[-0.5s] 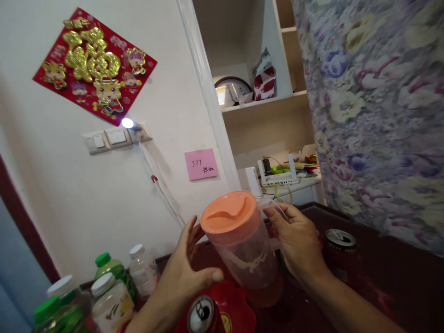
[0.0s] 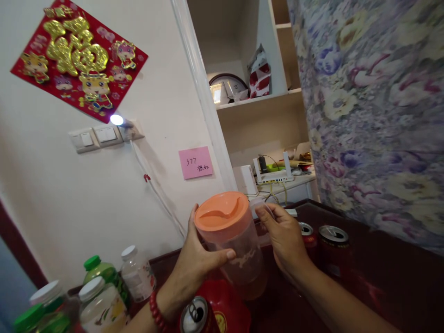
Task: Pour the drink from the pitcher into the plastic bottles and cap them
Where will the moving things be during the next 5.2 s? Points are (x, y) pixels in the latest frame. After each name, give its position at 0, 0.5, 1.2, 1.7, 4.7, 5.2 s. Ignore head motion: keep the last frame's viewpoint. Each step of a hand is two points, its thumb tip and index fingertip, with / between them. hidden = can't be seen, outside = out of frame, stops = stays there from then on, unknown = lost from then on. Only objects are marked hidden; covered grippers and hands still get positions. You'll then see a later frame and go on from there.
clear pitcher with orange lid: (230, 243) (209, 242) (191, 240) (192, 246) stops
red drink can: (197, 318) (197, 318) (197, 324) (200, 315) (246, 252) (246, 252)
green plastic bottle: (43, 324) (43, 324) (43, 324) (43, 324) (43, 324) outside
green bottle cap: (29, 318) (29, 318) (29, 318) (29, 318) (29, 318) outside
right hand: (256, 206)/(255, 210) (259, 204)/(258, 197) outside/(184, 302) outside/(187, 284) (201, 322)/(193, 301) unknown

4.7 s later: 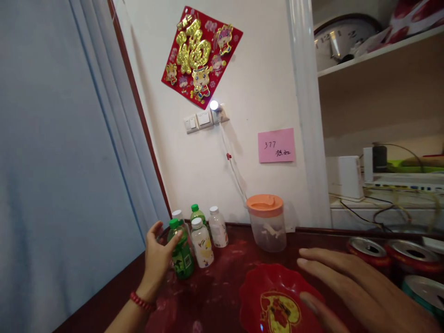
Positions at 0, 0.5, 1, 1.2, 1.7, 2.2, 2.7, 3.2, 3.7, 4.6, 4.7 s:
green plastic bottle: (180, 252) (173, 249) (226, 246) (258, 262) (260, 265) (261, 264) (252, 259) (266, 280) (261, 275) (252, 277) (251, 276)
green bottle cap: (174, 223) (163, 223) (241, 235) (288, 266) (297, 273) (294, 273) (313, 258) (346, 302) (349, 312) stops
left hand: (181, 228)/(162, 221) (183, 242)/(174, 240) (232, 255)/(223, 228) (242, 271)/(247, 240) (239, 270)/(250, 244) (240, 269)/(252, 246) (259, 276)/(253, 242) (273, 289)/(259, 250) (273, 288)/(260, 253) (268, 297)/(263, 259) (268, 295)/(262, 257)

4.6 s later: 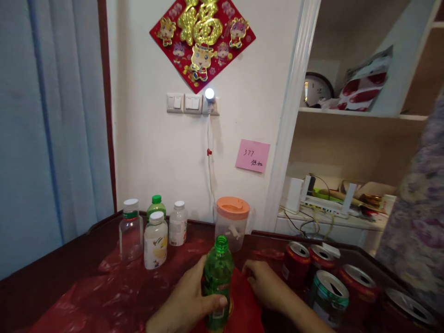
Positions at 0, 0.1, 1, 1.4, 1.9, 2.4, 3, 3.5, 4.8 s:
clear pitcher with orange lid: (231, 223) (231, 223) (230, 225) (256, 218) (265, 228) (281, 246) (269, 244) (269, 240) (267, 240)
green plastic bottle: (218, 283) (217, 282) (219, 274) (219, 274) (219, 276) (219, 277) (220, 280) stops
left hand: (228, 302)/(227, 262) (228, 300)/(226, 261) (225, 302)/(225, 252) (222, 305)/(225, 253) (219, 309)/(226, 258) (217, 312)/(225, 263) (218, 312)/(225, 267) (219, 310)/(225, 269) (223, 314)/(224, 269)
right hand: (237, 277)/(242, 281) (238, 270)/(243, 274) (250, 214)/(247, 218) (284, 202)/(281, 214) unknown

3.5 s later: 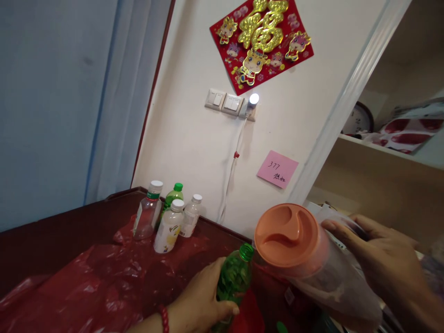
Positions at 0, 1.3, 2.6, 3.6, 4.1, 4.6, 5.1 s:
right hand: (325, 221)/(333, 234) (323, 219)/(330, 226) (325, 215)/(339, 228) (327, 214)/(346, 230) (329, 212)/(350, 229) (326, 213)/(350, 229) (325, 212)/(350, 231)

